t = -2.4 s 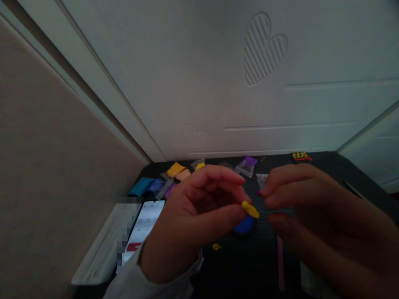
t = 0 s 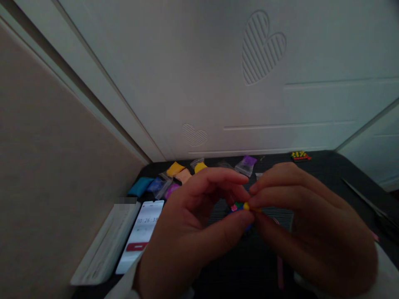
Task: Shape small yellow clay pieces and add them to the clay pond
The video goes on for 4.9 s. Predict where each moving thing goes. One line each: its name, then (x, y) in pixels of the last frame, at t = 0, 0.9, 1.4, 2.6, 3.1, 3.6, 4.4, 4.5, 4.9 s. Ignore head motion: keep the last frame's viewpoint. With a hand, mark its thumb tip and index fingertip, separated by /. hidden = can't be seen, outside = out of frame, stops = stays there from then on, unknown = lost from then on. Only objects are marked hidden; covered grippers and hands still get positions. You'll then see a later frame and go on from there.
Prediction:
small yellow clay duck: (247, 207) (255, 213) (254, 212) (252, 209) (250, 206) (248, 205) (248, 204) (249, 204) (247, 201)
left hand: (250, 217)/(247, 183) (252, 216)/(250, 183) (250, 217)/(250, 189) (254, 215)/(255, 189) (250, 216)/(252, 187) (248, 211)/(248, 183) (251, 207)/(242, 177) (252, 208)/(241, 181) (249, 205)/(234, 179)
right hand: (256, 211)/(250, 206) (266, 221)/(265, 215) (263, 220)/(259, 215) (263, 221)/(259, 214) (260, 215)/(255, 210) (261, 211)/(255, 207) (264, 213)/(255, 209) (266, 215)/(256, 209) (270, 213)/(264, 208)

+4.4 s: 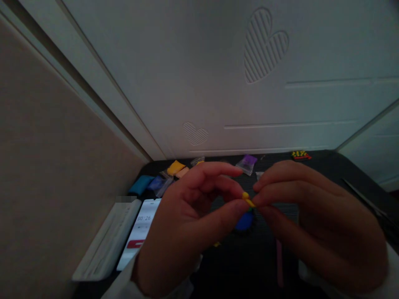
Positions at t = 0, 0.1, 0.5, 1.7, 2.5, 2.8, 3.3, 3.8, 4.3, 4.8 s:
small yellow clay duck: (249, 200) (249, 201) (247, 197) (251, 202) (257, 209) (256, 210) (255, 213) (242, 208) (243, 220) (243, 219)
left hand: (251, 203)/(243, 174) (252, 204)/(241, 177) (249, 201)/(234, 176) (252, 207)/(245, 180) (252, 207)/(247, 179) (254, 212)/(249, 182) (251, 206)/(247, 182) (196, 190)/(196, 176) (178, 201)/(180, 194) (181, 201)/(183, 195)
right hand: (265, 209)/(256, 205) (266, 212)/(257, 205) (270, 209)/(264, 204) (261, 216)/(256, 203) (263, 218)/(260, 210) (263, 221)/(259, 214) (262, 223)/(261, 215) (251, 219)/(247, 212) (247, 226)/(244, 217) (248, 223)/(245, 215)

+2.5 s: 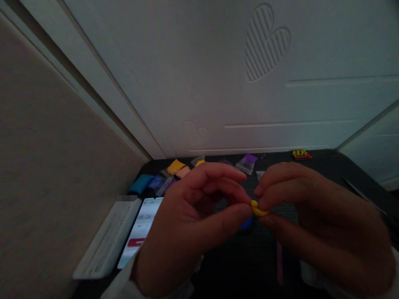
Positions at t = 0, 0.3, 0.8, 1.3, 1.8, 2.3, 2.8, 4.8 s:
small yellow clay duck: (258, 209) (257, 211) (256, 213) (242, 207) (244, 219) (244, 218) hidden (243, 221)
left hand: (254, 208)/(248, 178) (255, 212)/(251, 182) (252, 206)/(248, 182) (196, 189)/(197, 175) (179, 200)/(181, 193) (181, 200)/(183, 194) (181, 200)/(182, 194) (222, 227)/(222, 214)
right hand: (264, 218)/(261, 211) (264, 221)/(261, 214) (263, 223)/(263, 216) (251, 218)/(247, 211) (247, 225)/(245, 217) (248, 222)/(246, 214) (250, 222)/(246, 220) unknown

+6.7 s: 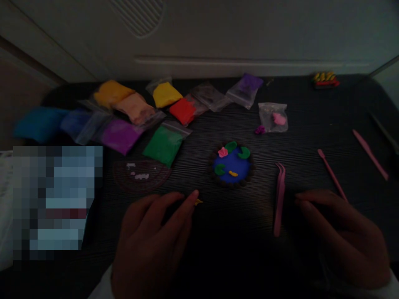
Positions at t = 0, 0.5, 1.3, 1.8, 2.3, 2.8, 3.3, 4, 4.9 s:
small yellow clay scrap: (198, 201) (199, 201) (196, 204) hidden hidden hidden hidden (173, 191) (171, 197)
left hand: (187, 214)/(196, 193) (187, 213)/(196, 197) (190, 210)/(193, 202) (182, 208)/(192, 196) (188, 207)/(183, 196) (183, 211)/(182, 195) (181, 203)/(177, 190) (177, 199)/(175, 183) (178, 207)/(178, 191)
right hand: (300, 208)/(296, 198) (302, 209)/(297, 200) (301, 209)/(294, 199) (298, 208)/(286, 196) (296, 195)/(286, 183) (297, 191)/(288, 177) (294, 187)/(287, 174) (294, 187)/(287, 174) (297, 188)/(288, 175)

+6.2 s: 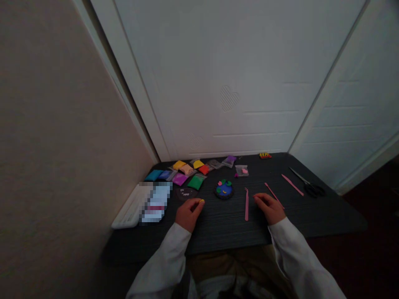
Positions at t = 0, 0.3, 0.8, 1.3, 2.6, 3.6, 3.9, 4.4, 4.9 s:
small yellow clay scrap: (202, 200) (202, 198) (204, 202) (205, 206) hidden (224, 193) stops
left hand: (202, 203)/(202, 199) (202, 202)/(202, 197) (202, 203)/(201, 199) (210, 207)/(208, 205) (200, 206)/(206, 206) (223, 193)/(227, 196) (223, 192)/(228, 194) (223, 193)/(226, 194) (222, 192)/(224, 193)

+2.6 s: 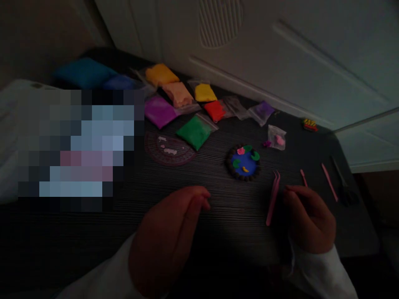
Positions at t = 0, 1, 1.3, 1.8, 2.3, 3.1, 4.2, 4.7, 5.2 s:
small yellow clay scrap: hidden (258, 186) (257, 184) (257, 183) (257, 181) (259, 186) (258, 194) (261, 190) (260, 186)
left hand: (201, 200)/(211, 196) (255, 183)/(258, 190) (257, 183)/(262, 186) (257, 184)/(260, 187) (255, 183)/(257, 185) (261, 190)/(265, 192) (264, 199)/(258, 198) (262, 194)/(264, 194) (261, 189)/(264, 193)
right hand: (288, 197)/(287, 188) (264, 192)/(265, 188) (261, 189)/(263, 184) (262, 190)/(265, 184) (268, 192)/(271, 190) (266, 194)/(268, 192) (289, 193)/(295, 187) (273, 198)/(272, 194) (267, 193)/(266, 190)

